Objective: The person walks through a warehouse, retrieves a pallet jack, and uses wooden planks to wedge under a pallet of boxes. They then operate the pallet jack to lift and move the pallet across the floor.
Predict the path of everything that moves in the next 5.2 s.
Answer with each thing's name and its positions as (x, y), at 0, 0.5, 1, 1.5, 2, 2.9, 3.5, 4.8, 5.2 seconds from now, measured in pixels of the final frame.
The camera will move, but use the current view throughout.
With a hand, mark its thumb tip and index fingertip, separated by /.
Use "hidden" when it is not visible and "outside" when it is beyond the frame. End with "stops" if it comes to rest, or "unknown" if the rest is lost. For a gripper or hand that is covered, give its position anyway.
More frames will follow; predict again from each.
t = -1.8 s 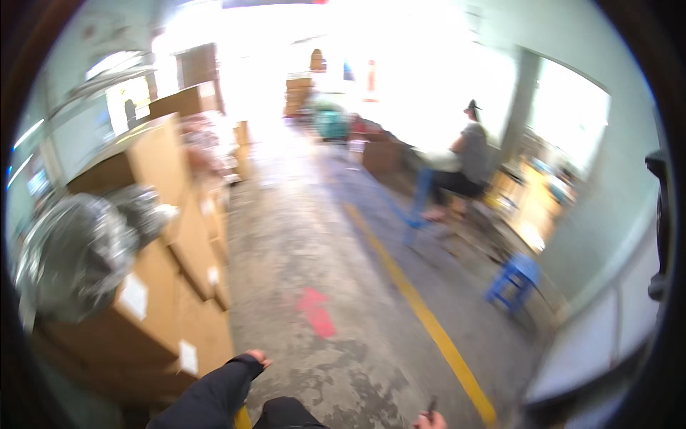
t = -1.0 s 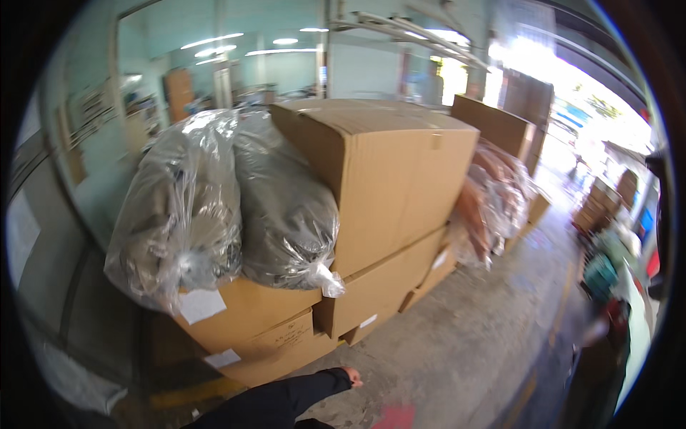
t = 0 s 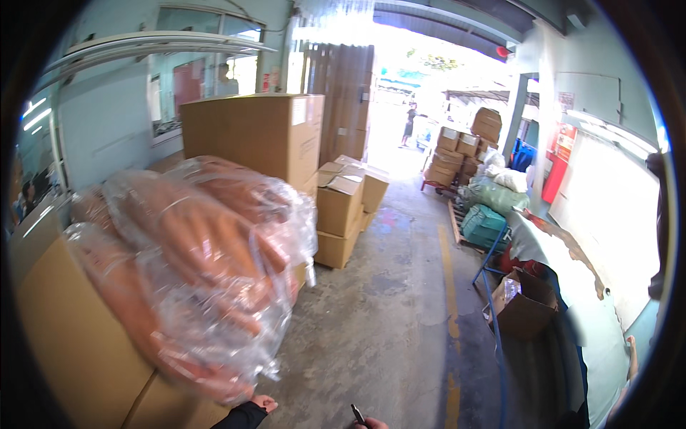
silver utility knife: (358, 416) (414, 311) hidden hidden hidden (420, 166) hidden (415, 138) (415, 140)
left hand: (275, 405)/(270, 403) (302, 367)/(297, 371) (348, 284)/(343, 286) (388, 227)/(383, 228) (399, 187)/(398, 188) unknown
right hand: (357, 425)/(357, 425) (414, 316)/(412, 318) (433, 301)/(433, 304) (435, 249)/(434, 251) (433, 211)/(434, 214) (419, 166)/(420, 168) (415, 168)/(417, 170) (414, 138)/(415, 140) (412, 149)/(412, 151)

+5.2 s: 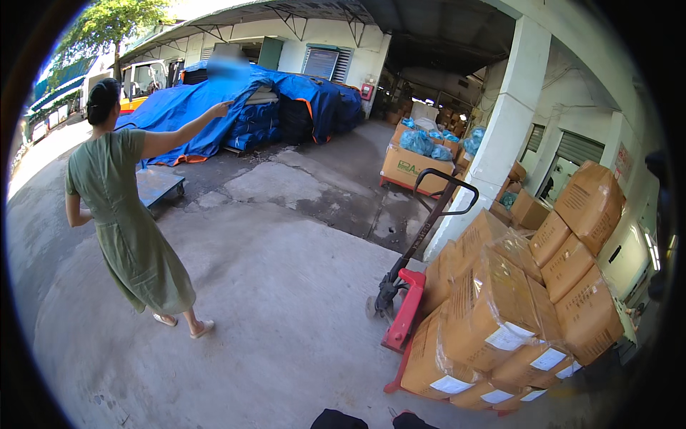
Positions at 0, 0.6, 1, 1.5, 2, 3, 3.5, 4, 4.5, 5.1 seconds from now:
silver utility knife: (312, 366) (293, 355) (275, 289) (253, 238) (271, 213) hidden hidden hidden hidden hidden
left hand: outside/(193, 428) (261, 378)/(263, 376) (273, 298)/(275, 304) (253, 241)/(256, 244) (256, 218)/(258, 224) (227, 256)/(225, 264) (231, 288)/(233, 293) (226, 273)/(226, 277) (230, 279)/(230, 284) (225, 290)/(224, 295)
right hand: (393, 421)/(398, 421) (292, 363)/(299, 366) (269, 291)/(274, 301) (251, 242)/(251, 247) (268, 212)/(266, 216) (271, 240)/(272, 240) (262, 233)/(261, 232) (252, 228)/(254, 230) (260, 234)/(260, 233) (259, 237)/(260, 238)

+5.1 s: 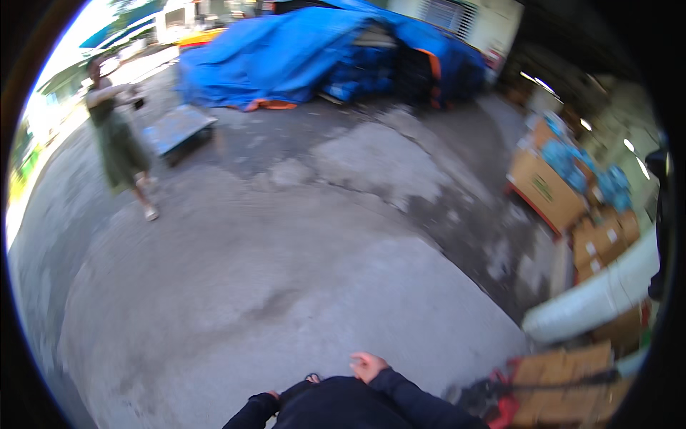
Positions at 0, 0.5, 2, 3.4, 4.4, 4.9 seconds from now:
red pallet jack with black handle: (493, 397) (493, 397) (493, 397) (500, 394) (505, 357) (490, 343)
left hand: (285, 407)/(282, 408) (256, 379)/(254, 383) (458, 372)/(452, 368) (348, 363)/(339, 366) (293, 282)/(289, 287) (284, 228)/(278, 235)
right hand: (350, 367)/(351, 359) (411, 404)/(415, 405) (580, 402)/(567, 401) (611, 315)/(609, 318) (548, 291)/(538, 297) (468, 226)/(470, 238)

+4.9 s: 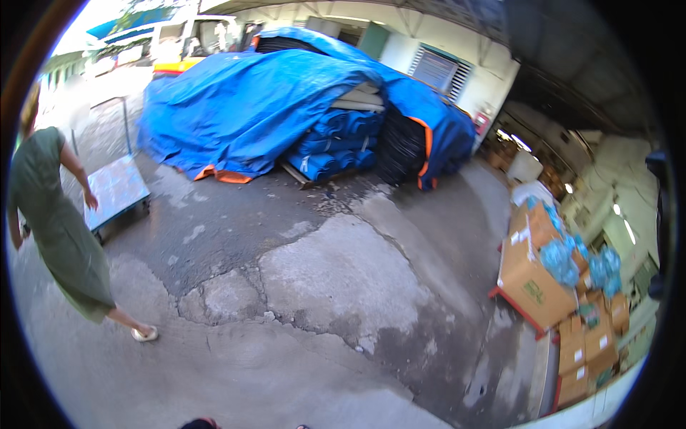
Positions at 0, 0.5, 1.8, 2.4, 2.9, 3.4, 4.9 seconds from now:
red pallet jack with black handle: outside outside outside (178, 426) (123, 414) (51, 347) hidden
left hand: (223, 423)/(217, 427) (304, 322)/(303, 323) (203, 356)/(214, 347) (89, 319)/(97, 308) (39, 336)/(45, 327) unknown
right hand: outside outside (162, 353)/(186, 362) (104, 367)/(118, 382) unknown

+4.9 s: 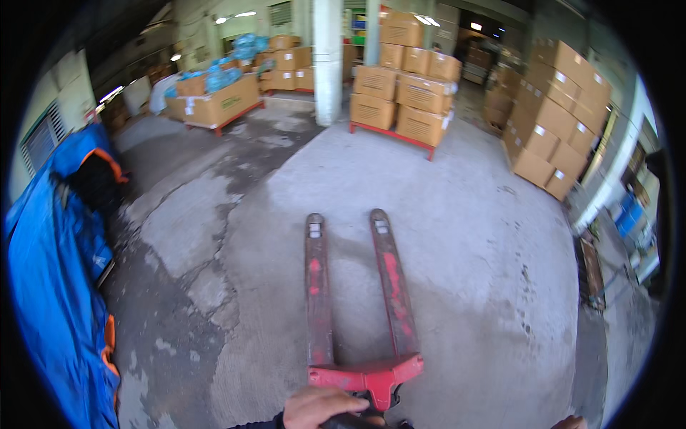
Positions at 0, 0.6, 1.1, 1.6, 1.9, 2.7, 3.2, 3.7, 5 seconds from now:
red pallet jack with black handle: (366, 367) (482, 317) (515, 290) (566, 214) (521, 193) (466, 147) (429, 112) (383, 108) (315, 104)
left hand: (372, 421)/(361, 396) (429, 227)/(429, 222) (438, 158)/(435, 160) unknown
right hand: (577, 427)/outside (594, 340)/(576, 356) (595, 222)/(590, 233) (572, 161)/(567, 170) (554, 142)/(552, 153) (470, 89)/(467, 96) (408, 75)/(406, 82) (356, 67)/(355, 75) (298, 64)/(298, 73)

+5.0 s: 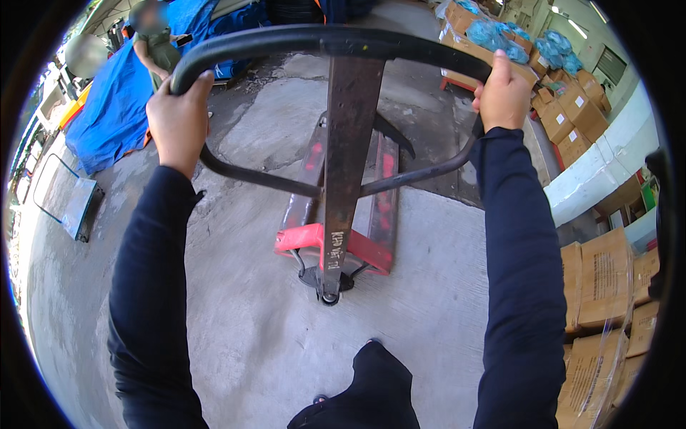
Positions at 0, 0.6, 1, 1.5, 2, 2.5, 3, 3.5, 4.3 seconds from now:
red pallet jack with black handle: (338, 232) (334, 96) (310, 51) (308, 26) (316, 11) (318, 1) outside outside outside
left hand: (207, 73)/(204, 84) (270, 5)/(264, 14) outside/(283, 2) (284, 3)/(280, 5) outside outside outside outside outside
right hand: (501, 50)/(482, 83) outside/(425, 14) outside/(397, 1) outside/(372, 0) outside outside outside outside outside

